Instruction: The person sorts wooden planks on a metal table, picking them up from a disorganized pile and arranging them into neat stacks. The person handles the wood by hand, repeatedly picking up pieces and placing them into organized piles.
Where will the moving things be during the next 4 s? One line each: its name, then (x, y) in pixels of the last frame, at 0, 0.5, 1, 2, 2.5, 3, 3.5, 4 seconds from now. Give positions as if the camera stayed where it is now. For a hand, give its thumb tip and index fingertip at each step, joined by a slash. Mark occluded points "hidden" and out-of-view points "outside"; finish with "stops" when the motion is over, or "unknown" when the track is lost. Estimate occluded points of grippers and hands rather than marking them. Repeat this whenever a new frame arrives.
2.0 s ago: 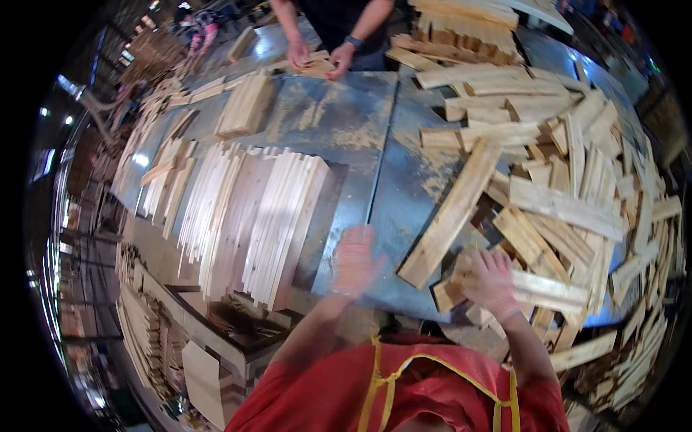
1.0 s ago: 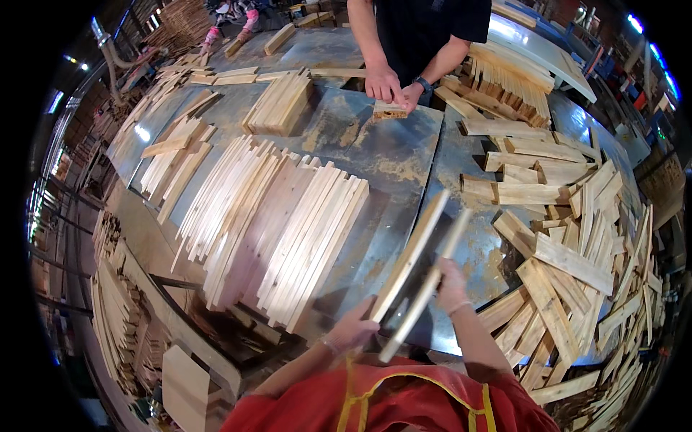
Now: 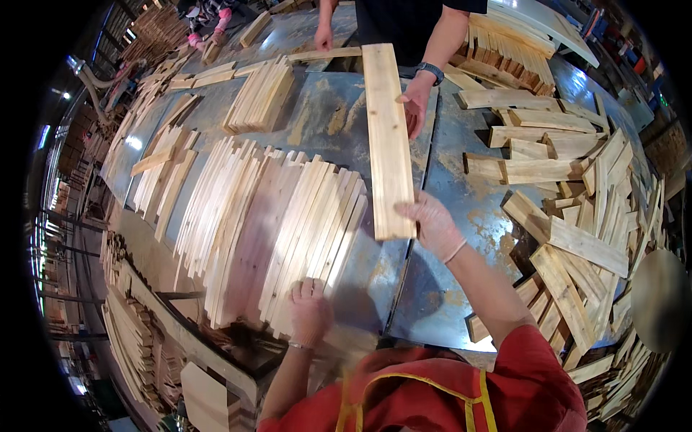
wide pale plank: (388, 141) (423, 241) (468, 315) (621, 396) (646, 371) hidden hidden hidden
tan knotted plank: hidden hidden hidden (578, 365) (580, 364) (579, 344) (497, 277) (347, 250)
yellowish knotted plank: (564, 297) (564, 297) (564, 297) (564, 297) (564, 297) (564, 297) (564, 297) (550, 293)
left hand: (329, 301)/(319, 283) (392, 294)/(392, 278) (408, 281)/(424, 265) (534, 400)/(555, 390) (556, 379)/(575, 362) (537, 392)/(550, 365) (482, 324)/(477, 306) (344, 288)/(332, 262)
right hand: (398, 205)/(392, 193) (429, 294)/(409, 281) (527, 332)/(554, 294) (584, 399)/(585, 398) (562, 371)/(556, 366) (565, 351)/(576, 346) (503, 306)/(512, 283) (565, 295)/(573, 270)

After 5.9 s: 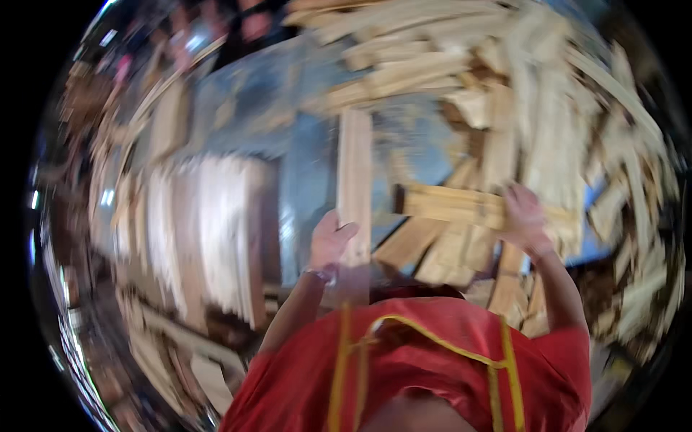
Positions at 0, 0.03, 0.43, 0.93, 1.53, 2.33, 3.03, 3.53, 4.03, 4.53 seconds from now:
yellowish knotted plank: (481, 210) (480, 208) (385, 198) (255, 220) (256, 244) hidden hidden hidden hidden hidden
whitish wooden plank: (355, 200) (346, 196) (255, 221) hidden hidden hidden hidden hidden hidden hidden
light wooden plank: hidden hidden hidden (489, 193) (435, 217) (254, 235) (261, 241) (261, 241) hidden hidden
pale wooden plank: hidden hidden hidden hidden (543, 173) (431, 206) (498, 162) (499, 135) (369, 205) (265, 227)
pale wooden plank: hidden hidden hidden hidden hidden (571, 110) (571, 110) (571, 110) (571, 110) (498, 193)
left hand: (354, 223)/(350, 211) (345, 224)/(339, 212) (251, 260)/(234, 248) (260, 272)/(238, 254) (398, 239)/(409, 244) (260, 274)/(238, 254) (379, 269)/(373, 238) (398, 274)/(394, 244) (361, 256)/(362, 239) (279, 274)/(260, 253)
right hand: (490, 225)/(493, 189) (506, 226)/(510, 194) (396, 217)/(396, 204) (296, 214)/(308, 196) (509, 187)/(535, 169) (439, 245)/(418, 238) (498, 205)/(480, 192) (486, 162)/(511, 142) (383, 251)/(385, 229) (484, 223)/(508, 195)

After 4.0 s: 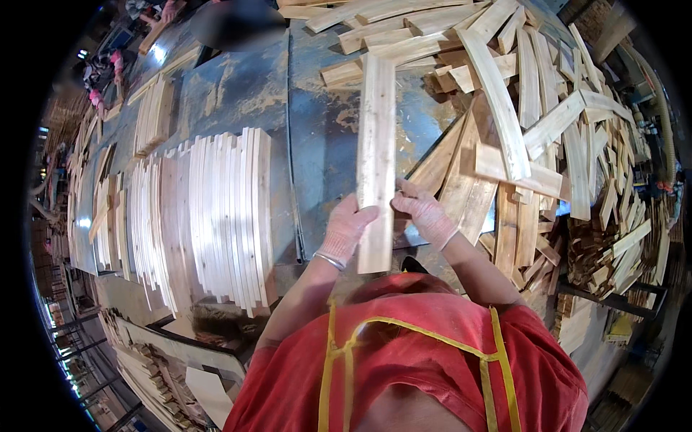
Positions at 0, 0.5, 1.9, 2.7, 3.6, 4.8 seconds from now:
pale wooden plank: (376, 162) (266, 202) hidden hidden hidden hidden
pale wooden plank: (497, 103) (489, 134) (355, 169) (294, 199) hidden hidden
wide light plank: hidden hidden hidden (471, 143) (464, 140) (435, 177)
left hand: (373, 211)/(371, 198) (283, 251)/(263, 229) (332, 231)/(332, 216) (432, 224)/(421, 199) (441, 199)/(434, 188) (456, 218)/(454, 202)
right hand: (395, 204)/(391, 188) (482, 175)/(499, 150) (373, 242)/(358, 212) (479, 125)/(493, 115) (448, 219)/(443, 196) (573, 183)/(580, 175)

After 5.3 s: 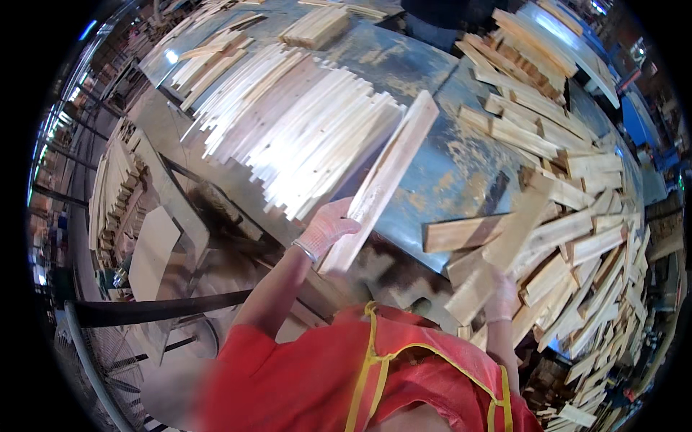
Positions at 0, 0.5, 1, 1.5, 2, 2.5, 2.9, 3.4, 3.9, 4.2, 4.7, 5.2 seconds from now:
wide light plank: (381, 181) (351, 161) hidden hidden hidden hidden hidden hidden hidden hidden hidden hidden
tan wooden plank: (500, 254) (363, 164) hidden hidden hidden hidden hidden hidden hidden hidden hidden hidden
bundle of planks: (324, 146) (324, 146) (350, 141) (365, 162) (382, 40) (350, 136) (342, 129) stops
yellowish wooden plank: hidden hidden hidden hidden hidden hidden hidden hidden (374, 89) (317, 119) (254, 91) (252, 87)
left hand: (358, 228)/(363, 205) (236, 138)/(220, 130) (271, 190)/(275, 191) (335, 158)/(328, 154) (348, 51)/(334, 40) (310, 136)/(319, 120) (295, 144)/(299, 142) (330, 166)/(331, 153) (351, 97)/(361, 82) (311, 140)/(307, 130) (257, 118)/(250, 100) (355, 134)/(348, 126)
right hand: (496, 267)/(496, 262) (337, 186)/(356, 179) (372, 167)/(371, 171) (390, 150)/(410, 155) (421, 65)/(443, 60) (395, 173)/(409, 159) (397, 166)/(403, 159) (386, 87)/(390, 79) (435, 99)/(399, 102) (322, 156)/(327, 145) (398, 94)/(405, 78) (424, 83)/(442, 84)

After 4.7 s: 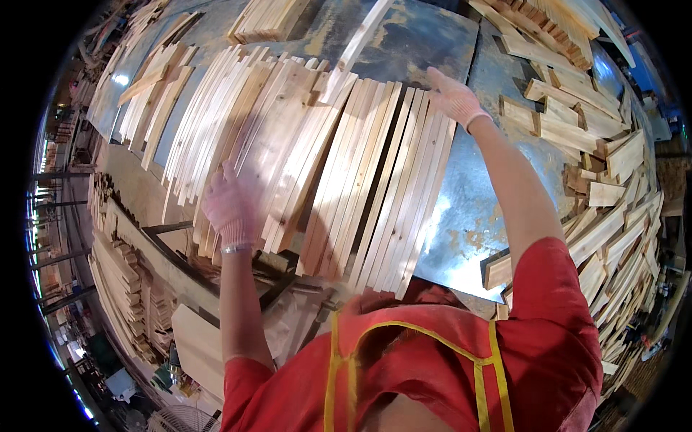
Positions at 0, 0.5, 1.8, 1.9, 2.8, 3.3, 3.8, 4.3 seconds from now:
tan knotted plank: hidden (415, 129) (269, 180) stops
light wooden plank: hidden hidden (592, 237) (584, 241) (532, 266) (482, 216) (444, 212) hidden
light wooden plank: hidden hidden hidden hidden (589, 275) (589, 275) (608, 243) (517, 232)
left hand: (246, 183)/(226, 162) (403, 196)/(385, 176) (453, 246)/(463, 215) (487, 267)/(489, 235) (405, 248)/(401, 229) (464, 251)/(454, 242) (461, 247)/(461, 210) (487, 238)/(485, 238)
right hand: (428, 95)/(430, 68) (489, 108)/(495, 89) (566, 248)/(587, 249) (557, 263)/(567, 250) (545, 274)/(551, 257) (517, 238)/(514, 222) (580, 236)/(575, 227) (534, 261)/(544, 247)

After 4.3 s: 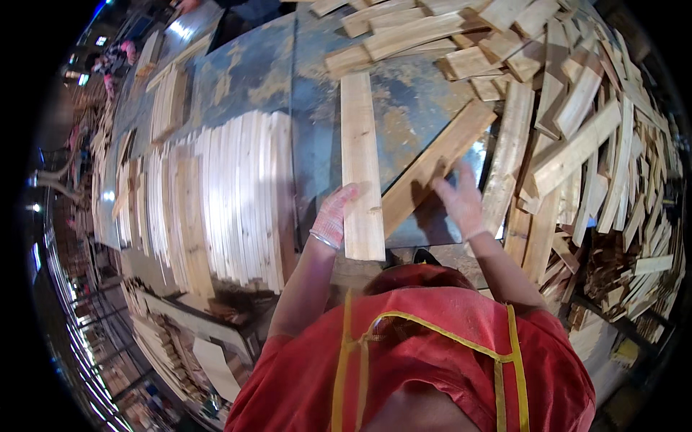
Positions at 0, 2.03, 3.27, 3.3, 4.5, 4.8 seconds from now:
light wooden plank: (361, 165) (284, 198) hidden hidden hidden hidden
orange-brown plank: (435, 170) (310, 174) hidden hidden hidden hidden
tan wooden plank: hidden (390, 183) (435, 131) (435, 133) (277, 191) (277, 191)
yellowish wooden plank: hidden hidden (599, 96) (591, 95) (295, 194) (303, 190)
left hand: (355, 188)/(363, 187) (311, 220)/(305, 194) (414, 211)/(388, 172) (414, 209)/(388, 172) (306, 228)/(282, 206) (394, 227)/(376, 197)
right hand: (437, 183)/(455, 160) (392, 229)/(395, 217) (582, 155)/(605, 143) (583, 159)/(604, 145) (374, 188)/(389, 170) (488, 172)/(500, 146)

